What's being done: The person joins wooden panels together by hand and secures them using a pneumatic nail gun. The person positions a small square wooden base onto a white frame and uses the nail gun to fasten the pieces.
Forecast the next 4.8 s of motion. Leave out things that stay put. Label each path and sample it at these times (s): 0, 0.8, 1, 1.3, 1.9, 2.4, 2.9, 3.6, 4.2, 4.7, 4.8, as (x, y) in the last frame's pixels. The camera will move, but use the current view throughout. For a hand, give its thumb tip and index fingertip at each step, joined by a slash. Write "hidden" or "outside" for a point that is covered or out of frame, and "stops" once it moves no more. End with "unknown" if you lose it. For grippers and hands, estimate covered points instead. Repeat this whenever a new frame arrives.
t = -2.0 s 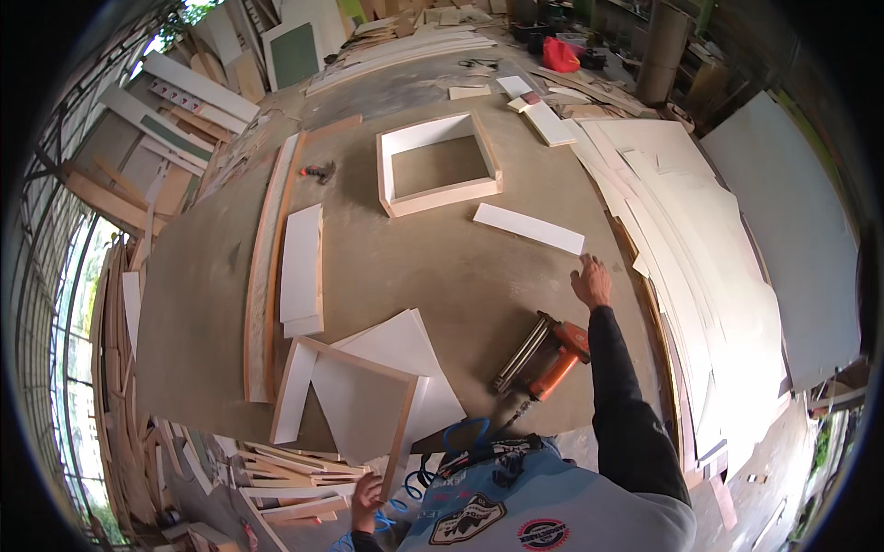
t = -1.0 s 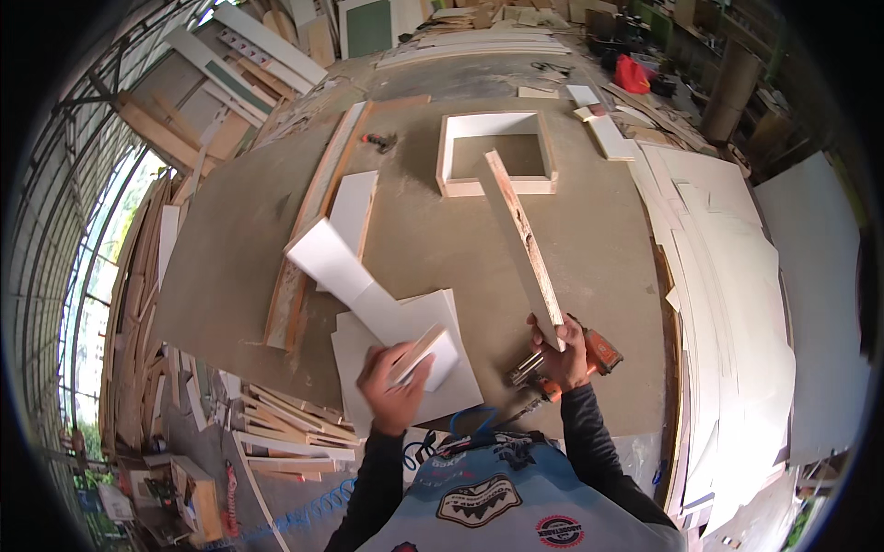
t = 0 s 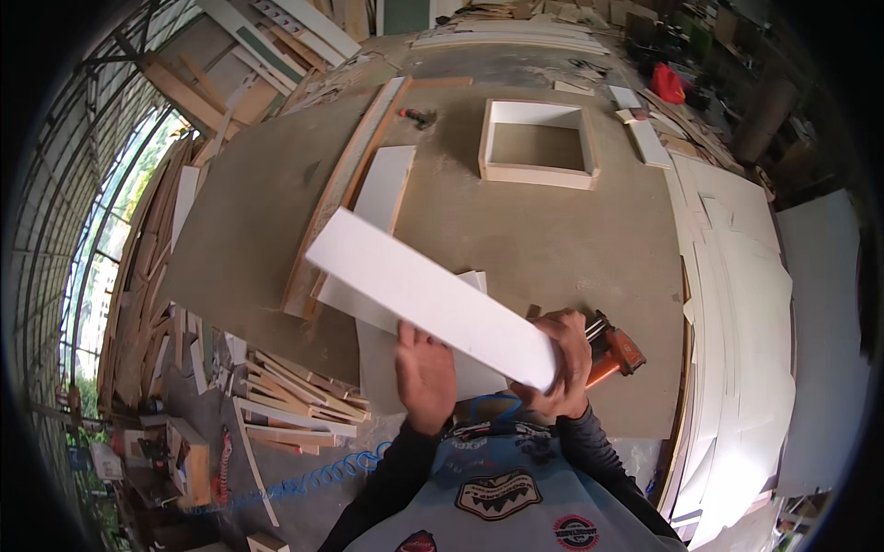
white wooden U-shaped frame: (370, 312) (431, 361) (379, 305) (385, 312) (465, 333) (519, 341) (520, 342) stops
white laminated wooden plank: (431, 298) (419, 323) (428, 328) (414, 327) (414, 319) (418, 315) stops
orange pneumatic nail gun: (608, 352) (608, 352) (608, 352) (608, 352) (608, 352) (608, 352) (608, 352) (610, 358) (619, 388) (609, 393) (608, 393)
left hand: (399, 348)/(419, 297) (361, 331)/(360, 315) (452, 374)/(432, 314) (464, 396)/(498, 348) (467, 377)/(507, 348) (468, 370)/(504, 351) (466, 373)/(504, 355) (467, 372)/(505, 360) (474, 370)/(506, 359) stops
right hand: (520, 383)/(534, 327) (488, 384)/(503, 340) (478, 384)/(494, 339) (470, 380)/(486, 331) (606, 371)/(603, 355) (569, 375)/(572, 363) (614, 373)/(623, 376) (593, 364)/(601, 355) (597, 420)/(598, 398) (583, 427)/(591, 398) (581, 426)/(592, 396)

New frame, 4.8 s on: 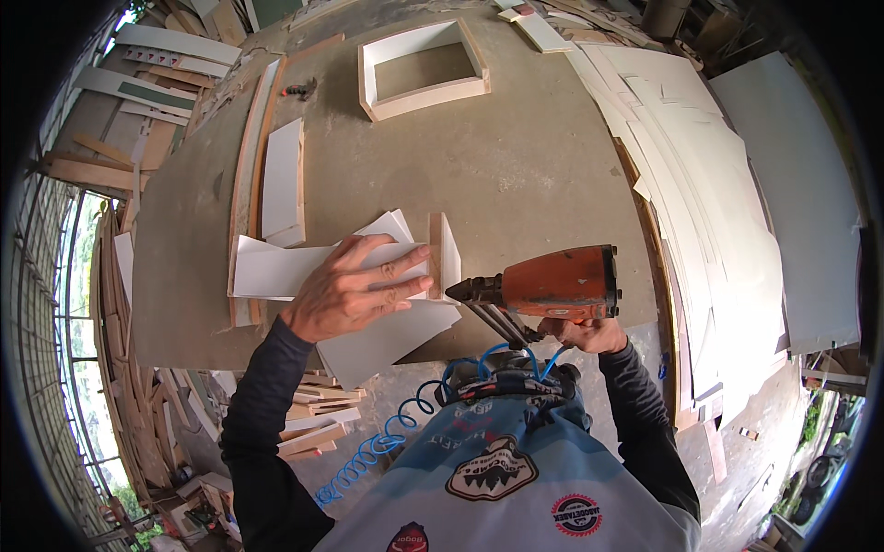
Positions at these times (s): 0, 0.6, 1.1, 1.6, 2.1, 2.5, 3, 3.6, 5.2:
orange pneumatic nail gun: (544, 287) (541, 285) (537, 286) (536, 286) (537, 285) (536, 283) (533, 281) (544, 256) (538, 252)
right hand: (547, 333)/(546, 297) (544, 331)/(542, 296) (546, 327)/(540, 300) (544, 326)/(540, 300) (544, 328)/(542, 297) (545, 326)/(543, 293) (542, 321)/(543, 281) (544, 298)/(538, 278) (541, 294)/(535, 271)

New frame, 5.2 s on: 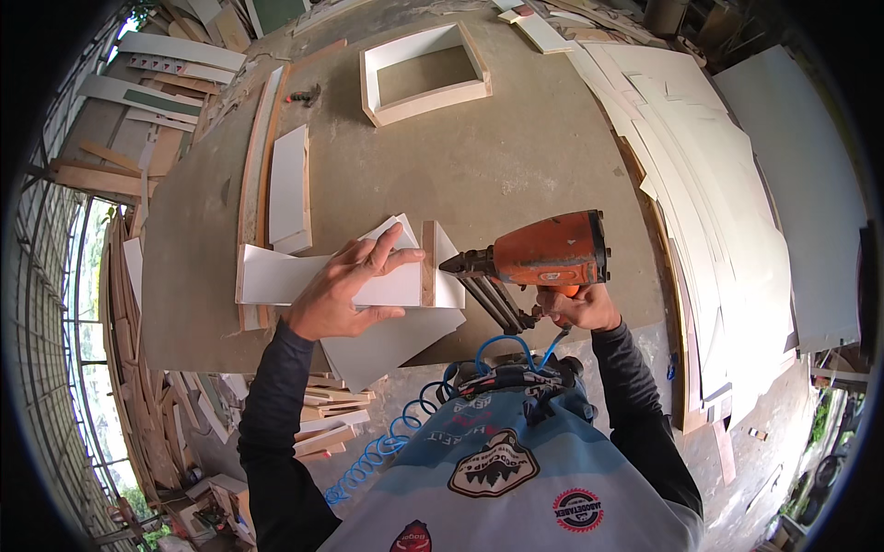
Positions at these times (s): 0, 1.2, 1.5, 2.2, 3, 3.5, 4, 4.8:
white wooden U-shaped frame: (435, 272) (435, 269) (434, 268) (433, 269) (433, 269) (436, 273) (384, 283) (349, 280)
white laminated wooden plank: (331, 279) (333, 279) (332, 280) (332, 281) (332, 280) (333, 280) (329, 278) (293, 256)
orange pneumatic nail gun: (535, 257) (531, 270) (528, 271) (527, 270) (528, 272) (554, 264) (596, 260) (590, 258)
left hand: (399, 315)/(400, 226) (402, 316)/(372, 207) (403, 317)/(373, 207) (401, 316)/(372, 209) (400, 316)/(375, 208) (401, 320)/(387, 216) (263, 240)/(260, 221) (234, 347)/(244, 357)
right hand: (543, 297)/(537, 274) (541, 313)/(537, 281) (539, 314)/(538, 272) (540, 311)/(533, 281) (538, 313)/(538, 273) (557, 296)/(550, 281) (598, 262)/(593, 259) (493, 301)/(496, 278)

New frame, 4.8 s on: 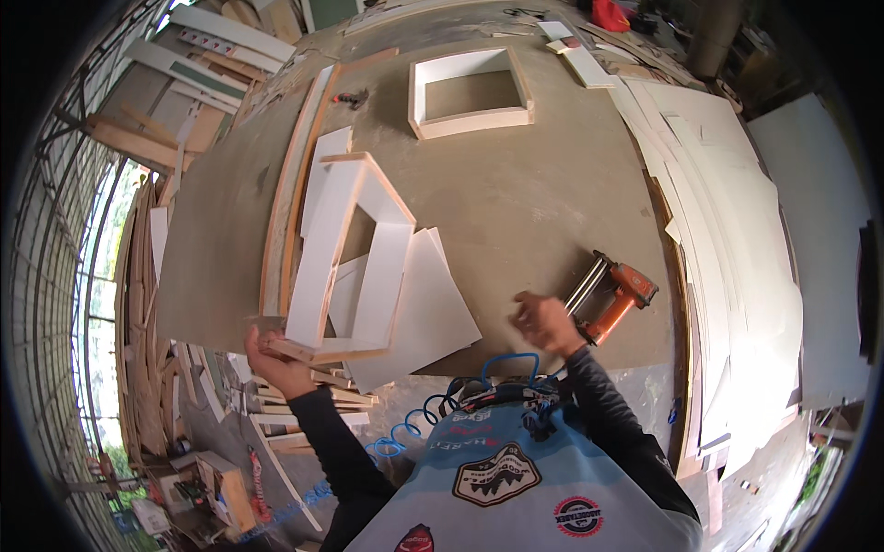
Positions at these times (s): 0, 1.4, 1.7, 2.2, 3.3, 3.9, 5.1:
white wooden U-shaped frame: (376, 283) (388, 335) (385, 332) stops
white laminated wooden plank: (325, 251) (348, 325) (348, 318) (346, 315) stops
orange pneumatic nail gun: (610, 295) (610, 295) (607, 293) (574, 273) (520, 256) (519, 254) (524, 262)
left hand: (253, 329)/(262, 340) (415, 294)/(407, 280) (424, 312)/(425, 278) (426, 302)/(417, 284) (426, 299)/(418, 286) (425, 301)/(420, 286) (428, 332)/(422, 279)
right hand: (511, 322)/(516, 301) (547, 328)/(562, 300) (596, 308)/(613, 317) (574, 301)/(573, 289) (534, 301)/(522, 287) (534, 300)/(522, 290) (538, 304)/(533, 297)

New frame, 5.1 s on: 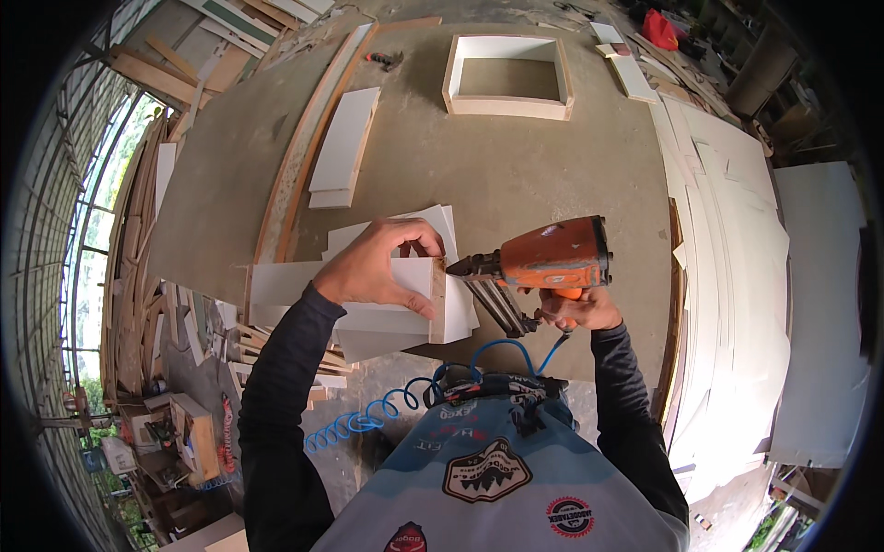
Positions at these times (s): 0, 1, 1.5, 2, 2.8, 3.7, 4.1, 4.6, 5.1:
orange pneumatic nail gun: (540, 261) (558, 274) (541, 292) (536, 297) (536, 298) (537, 292) (536, 289) (535, 284) (538, 274)
left hand: (432, 317)/(434, 259) (424, 325)/(423, 255) (409, 315)/(404, 255) (406, 314)/(404, 254) (404, 313)/(404, 252) (394, 321)/(397, 227) (390, 317)/(395, 223) (376, 313)/(368, 203) (433, 348)/(436, 272)
right hand: (545, 305)/(541, 297) (555, 316)/(545, 301) (545, 338)/(545, 325) (543, 344)/(540, 326) (543, 343)/(541, 315) (544, 337)/(543, 317) (545, 333)/(544, 310) (544, 328)/(540, 299) (544, 321)/(540, 288)

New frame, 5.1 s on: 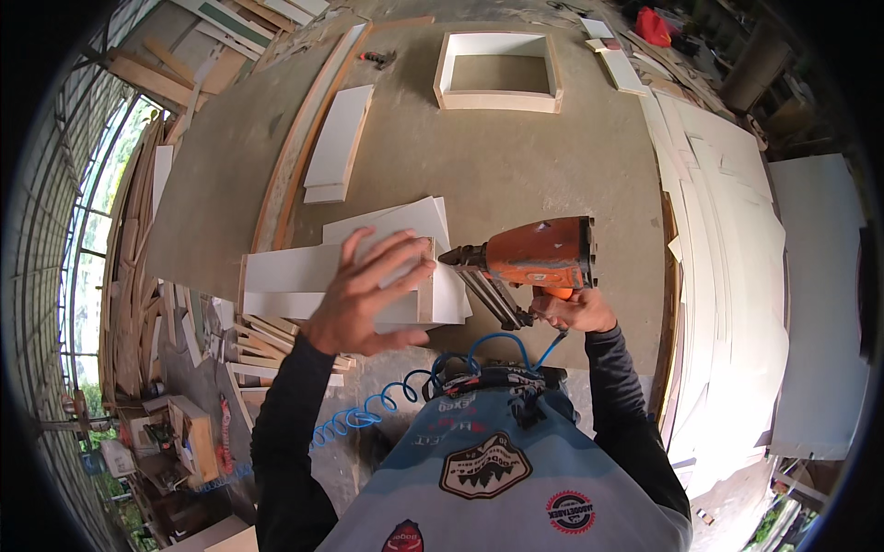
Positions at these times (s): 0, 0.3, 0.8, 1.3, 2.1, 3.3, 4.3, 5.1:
orange pneumatic nail gun: (526, 258) (526, 260) (524, 259) (523, 257) (523, 255) (522, 251) (547, 240) (605, 282)
left hand: (422, 330)/(423, 255) (438, 324)/(436, 281) (380, 303)/(341, 228) (371, 298)/(333, 235) (372, 297)/(334, 234) (372, 299)/(335, 235) (377, 298)/(352, 236) (406, 280)/(413, 208)
right hand: (534, 306)/(530, 273) (534, 309)/(528, 277) (533, 309)/(526, 283) (533, 305)/(526, 279) (535, 303)/(528, 280) (536, 297)/(532, 277) (546, 278)/(536, 259) (607, 286)/(603, 289)

